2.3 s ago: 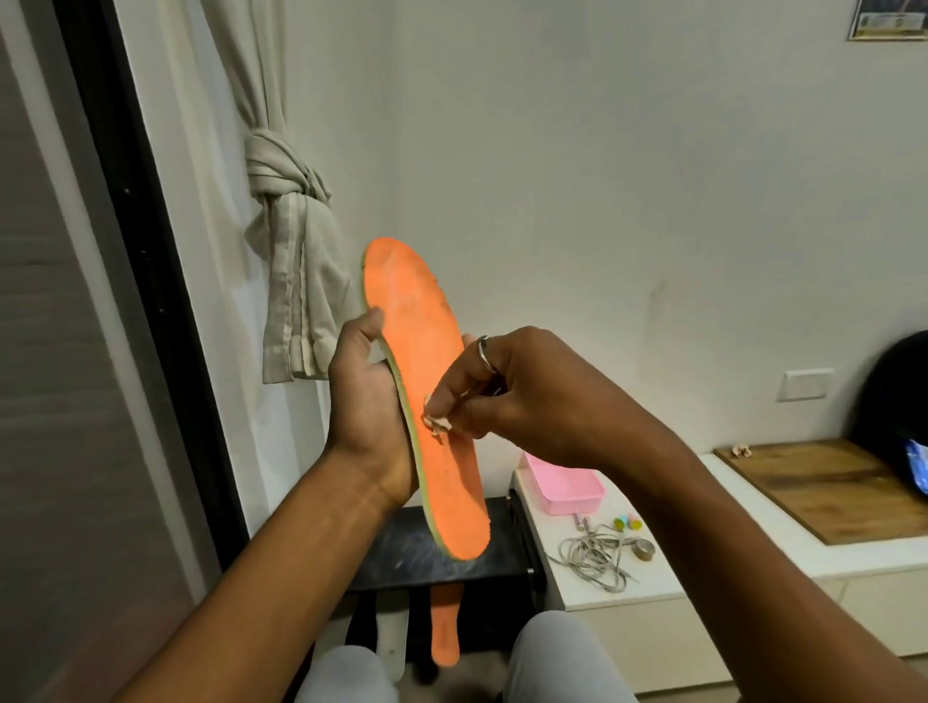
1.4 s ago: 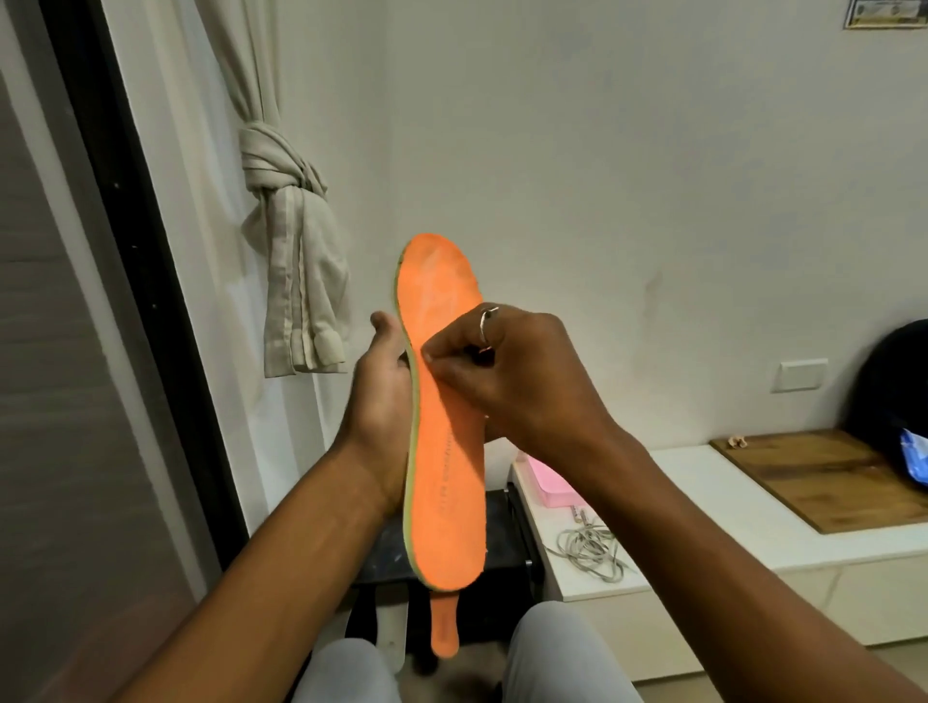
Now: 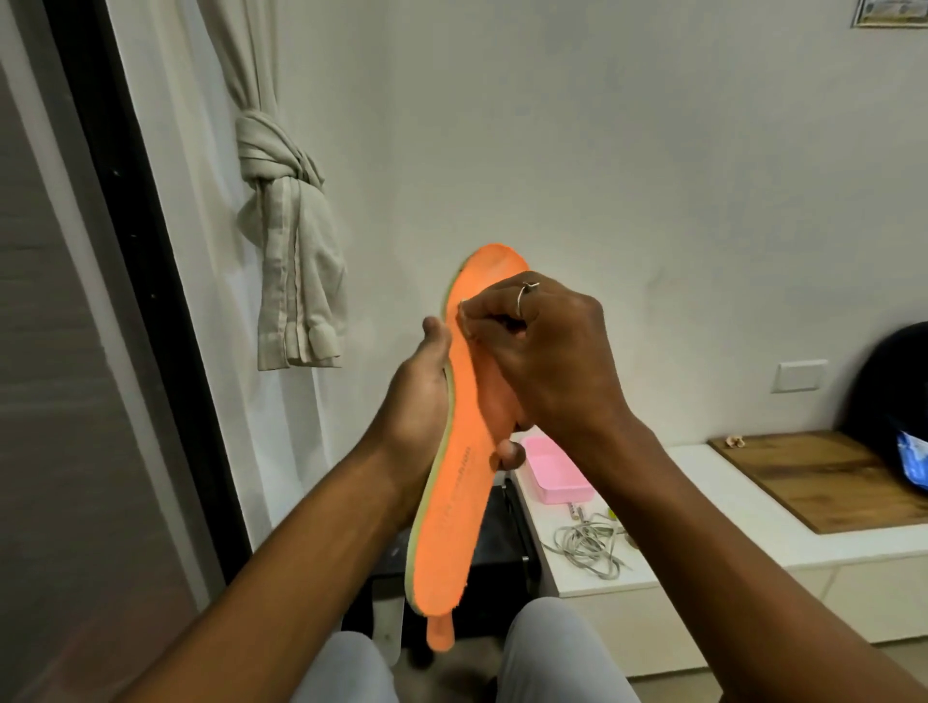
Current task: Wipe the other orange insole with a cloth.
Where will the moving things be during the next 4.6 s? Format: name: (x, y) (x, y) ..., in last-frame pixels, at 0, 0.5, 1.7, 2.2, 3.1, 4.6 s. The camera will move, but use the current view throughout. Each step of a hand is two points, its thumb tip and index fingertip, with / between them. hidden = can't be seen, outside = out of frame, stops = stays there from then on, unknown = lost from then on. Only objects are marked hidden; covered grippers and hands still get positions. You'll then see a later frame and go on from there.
orange insole with green edge: (470, 417) (476, 427) (459, 405) (462, 409) (477, 426) (464, 460)
left hand: (441, 306)/(532, 339) (452, 312)/(547, 350) (409, 300)/(479, 327) (413, 302)/(468, 331) (452, 321)/(530, 341) (421, 312)/(515, 329)
right hand: (478, 327)/(470, 314) (486, 326)/(474, 315) (494, 341)/(471, 339) (496, 364)/(473, 366) (490, 331)/(476, 328) (460, 361)/(451, 351)

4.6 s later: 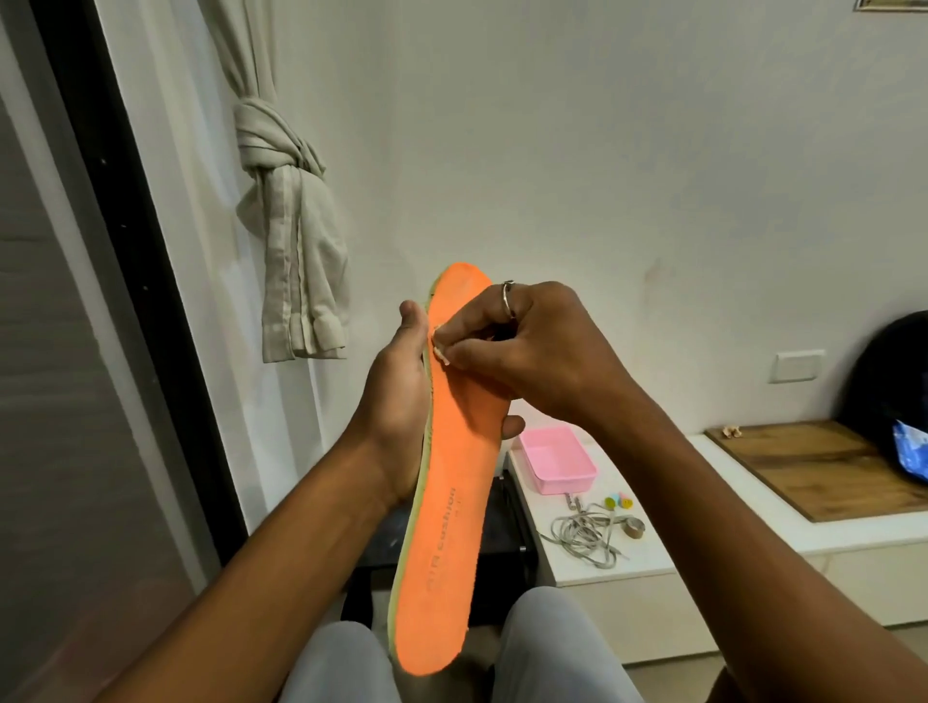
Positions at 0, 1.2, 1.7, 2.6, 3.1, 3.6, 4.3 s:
orange insole with green edge: (458, 449) (468, 462) (466, 463) (464, 463) (464, 461) (457, 462) (471, 467)
small beige cloth: (441, 355) (476, 310) (455, 299) (464, 329) (468, 344) (458, 340) hidden
left hand: (414, 301)/(509, 318) (448, 306)/(529, 330) (448, 304)/(526, 328) (451, 308)/(517, 335) (450, 308)/(515, 333) (442, 301)/(519, 333) (470, 315)/(525, 344)
right hand: (454, 350)/(444, 340) (495, 305)/(483, 301) (477, 313)/(466, 304) (492, 364)/(474, 371) (489, 335)/(477, 341) (473, 332)/(464, 327) (510, 297)/(494, 291)

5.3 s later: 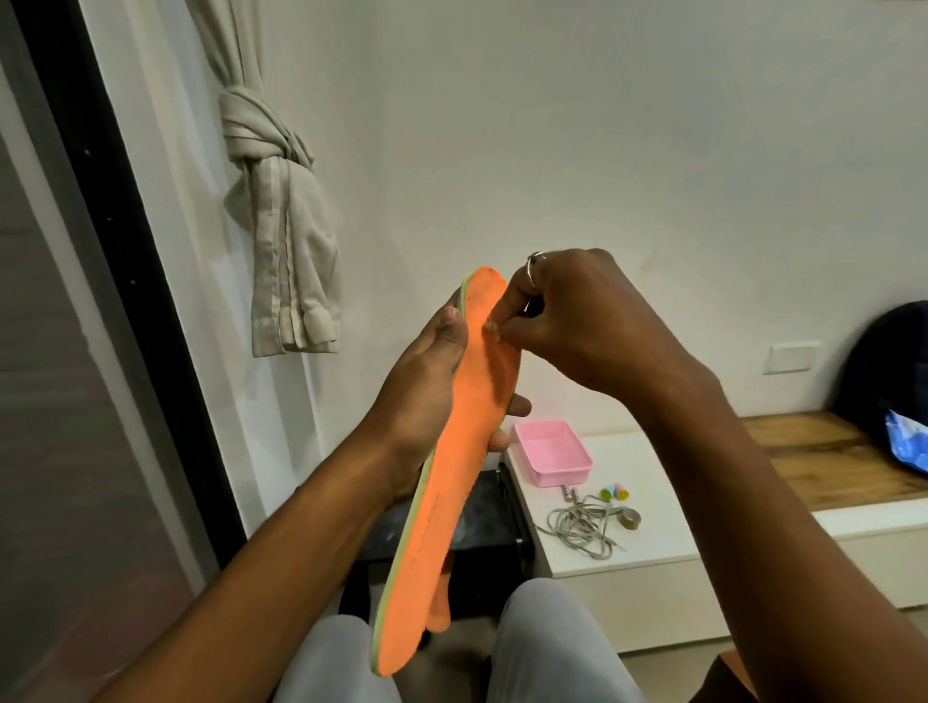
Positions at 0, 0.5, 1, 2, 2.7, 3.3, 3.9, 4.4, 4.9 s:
orange insole with green edge: (455, 457) (453, 455) (444, 452) (431, 446) (442, 452) (435, 442) (428, 445) (419, 429) (419, 422)
small beige cloth: (492, 332) (480, 352) (467, 372) (416, 392) (459, 302) (468, 326) (432, 347) (393, 369) (402, 390)
left hand: (459, 309)/(498, 309) (454, 307)/(491, 301) (441, 291)/(504, 318) (403, 284)/(503, 327) (447, 287)/(505, 318) (436, 285)/(480, 315) (423, 281)/(456, 313) (371, 265)/(480, 309) (374, 264)/(469, 306)
right hand: (511, 322)/(499, 325) (496, 358)/(489, 359) (485, 365)/(474, 370) (436, 385)/(431, 380) (480, 303)/(467, 297) (487, 322)/(472, 328) (453, 381)/(433, 391) (409, 370)/(404, 363) (430, 384)/(411, 383)

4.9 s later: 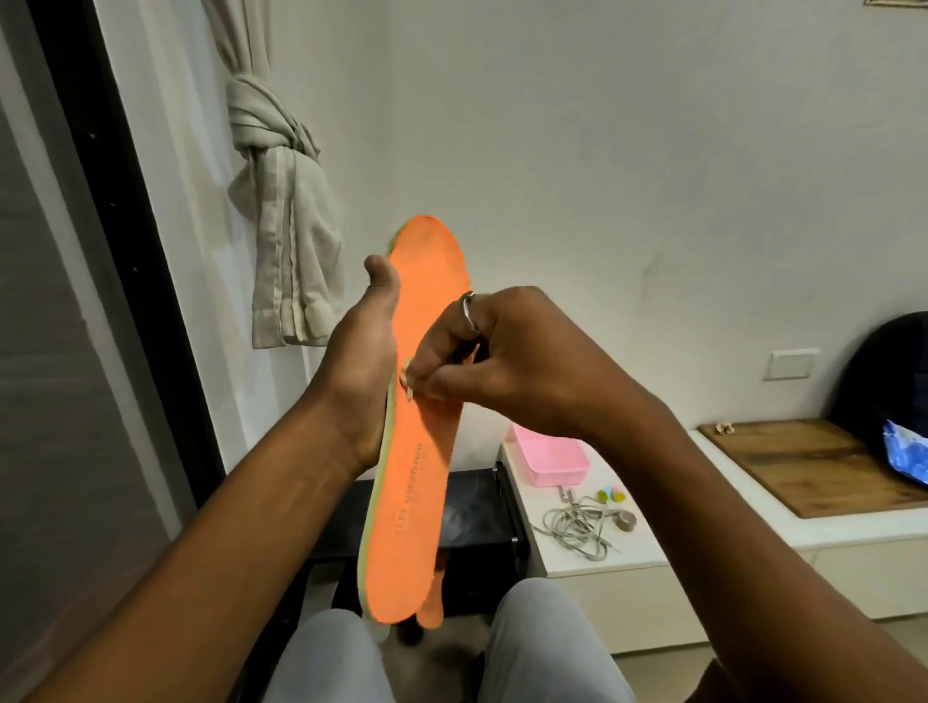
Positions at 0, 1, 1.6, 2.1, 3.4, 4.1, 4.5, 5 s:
orange insole with green edge: (423, 417) (432, 419) (437, 411) (430, 402) (423, 393) (430, 376) (460, 357) (448, 346)
small beige cloth: (407, 384) (438, 377) (436, 318) (411, 369) hidden (406, 327) (424, 322) (444, 316)
left hand: (383, 256)/(477, 302) (396, 261)/(474, 301) (397, 257)/(496, 296) (394, 245)/(451, 315) (399, 266)/(447, 303) (391, 269)/(476, 298) (432, 279)/(500, 291) (409, 275)/(476, 297)
right hand: (436, 379)/(417, 378) (457, 366)/(443, 369) (451, 317)/(441, 315) (435, 363)/(424, 360) (448, 365)/(428, 369) (433, 329)/(419, 320) (471, 302)/(455, 294) (478, 319)/(451, 318)

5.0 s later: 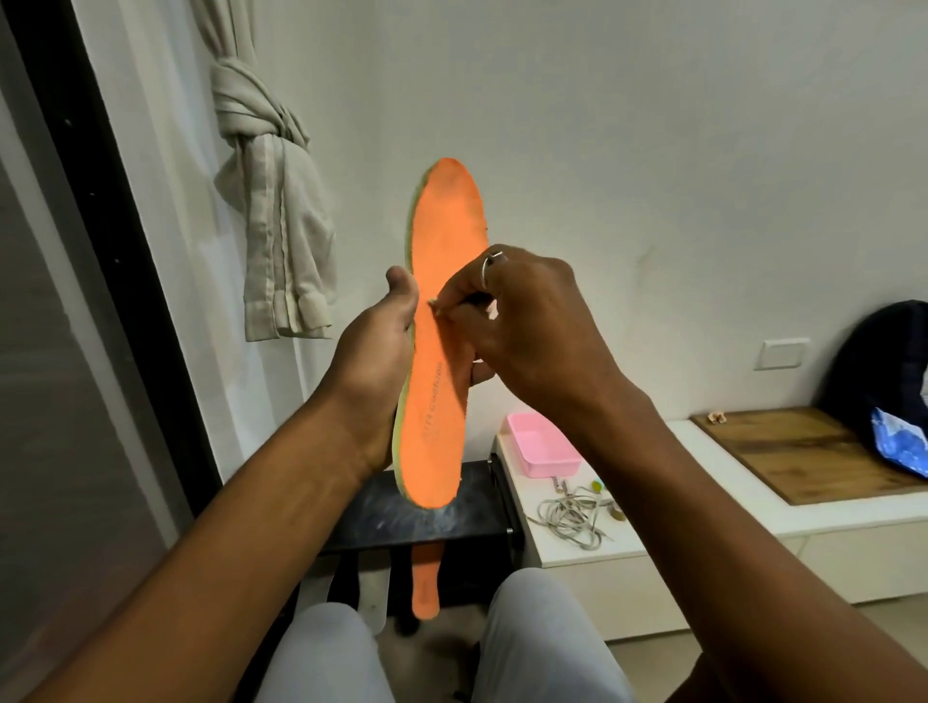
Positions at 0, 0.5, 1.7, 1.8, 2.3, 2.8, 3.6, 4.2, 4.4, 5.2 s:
orange insole with green edge: (439, 336) (435, 330) (397, 313) (409, 300) (402, 312) (409, 309) (390, 298) (386, 293) (414, 294) (407, 290)
small beige cloth: (435, 306) (440, 310) (391, 342) (410, 325) (410, 324) (408, 351) (369, 401) (388, 346) (430, 307) (406, 383)
left hand: (398, 264)/(467, 286) (394, 269)/(460, 283) (355, 256)/(427, 270) (361, 258)/(437, 271) (376, 255)/(451, 272) (374, 271)/(456, 282) (352, 261)/(436, 278) (351, 257)/(440, 274) (383, 257)/(457, 275) (370, 270)/(454, 293)
right hand: (469, 308)/(442, 308) (465, 313)/(442, 314) (417, 345)/(408, 341) (430, 327)/(417, 324) (426, 328)/(420, 326) (429, 352)/(421, 349) (387, 391)/(379, 378) (411, 348)/(403, 347) (441, 305)/(434, 307) (405, 360)/(396, 355)

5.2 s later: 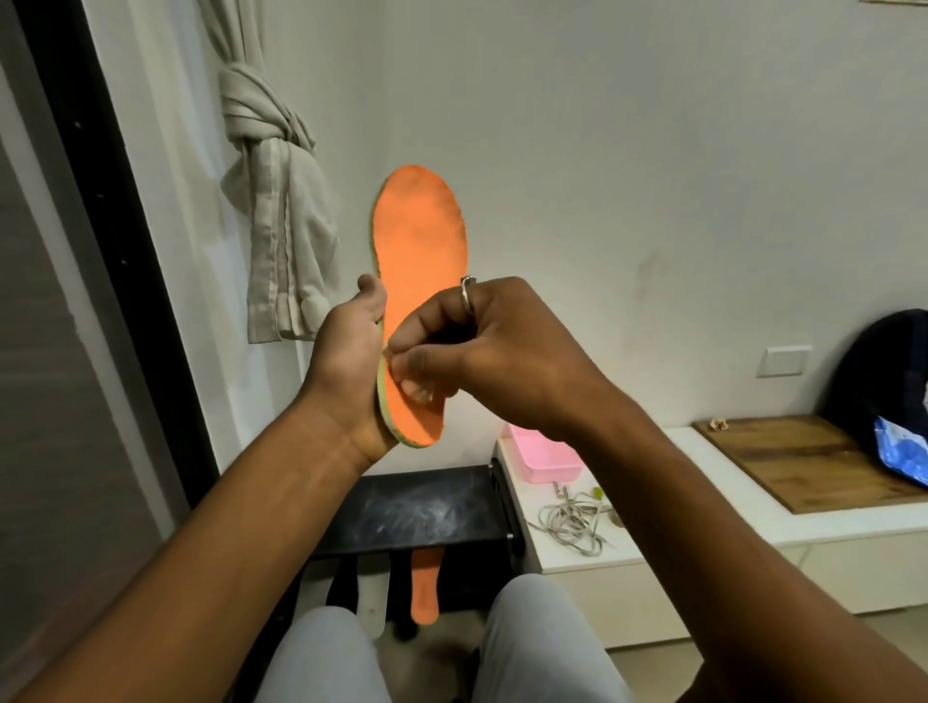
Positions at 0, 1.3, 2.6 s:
orange insole with green edge: (412, 296) (401, 309) (394, 311)
small beige cloth: (410, 388) (408, 370) (407, 432)
left hand: (375, 275)/(458, 299) (367, 269)/(428, 285) (354, 267)/(432, 293)
right hand: (410, 366)/(401, 360) (430, 361)/(414, 370) (405, 413)/(398, 405)

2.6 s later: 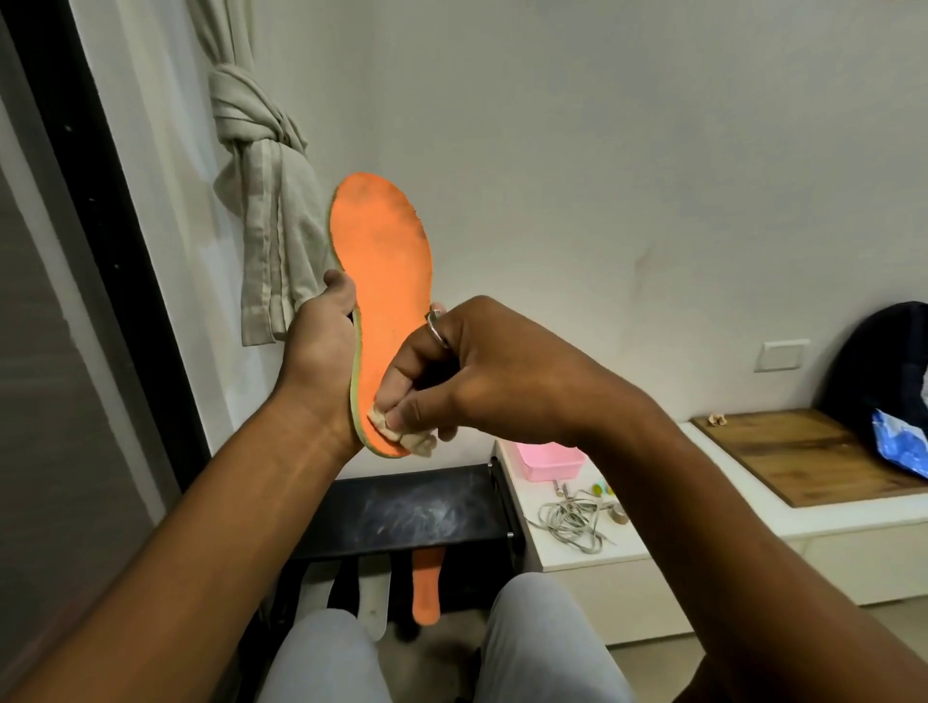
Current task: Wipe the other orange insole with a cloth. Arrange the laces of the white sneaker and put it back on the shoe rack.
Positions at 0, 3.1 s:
small beige cloth: (400, 433) (456, 479)
right hand: (398, 414)/(391, 407) (459, 480)/(454, 478)

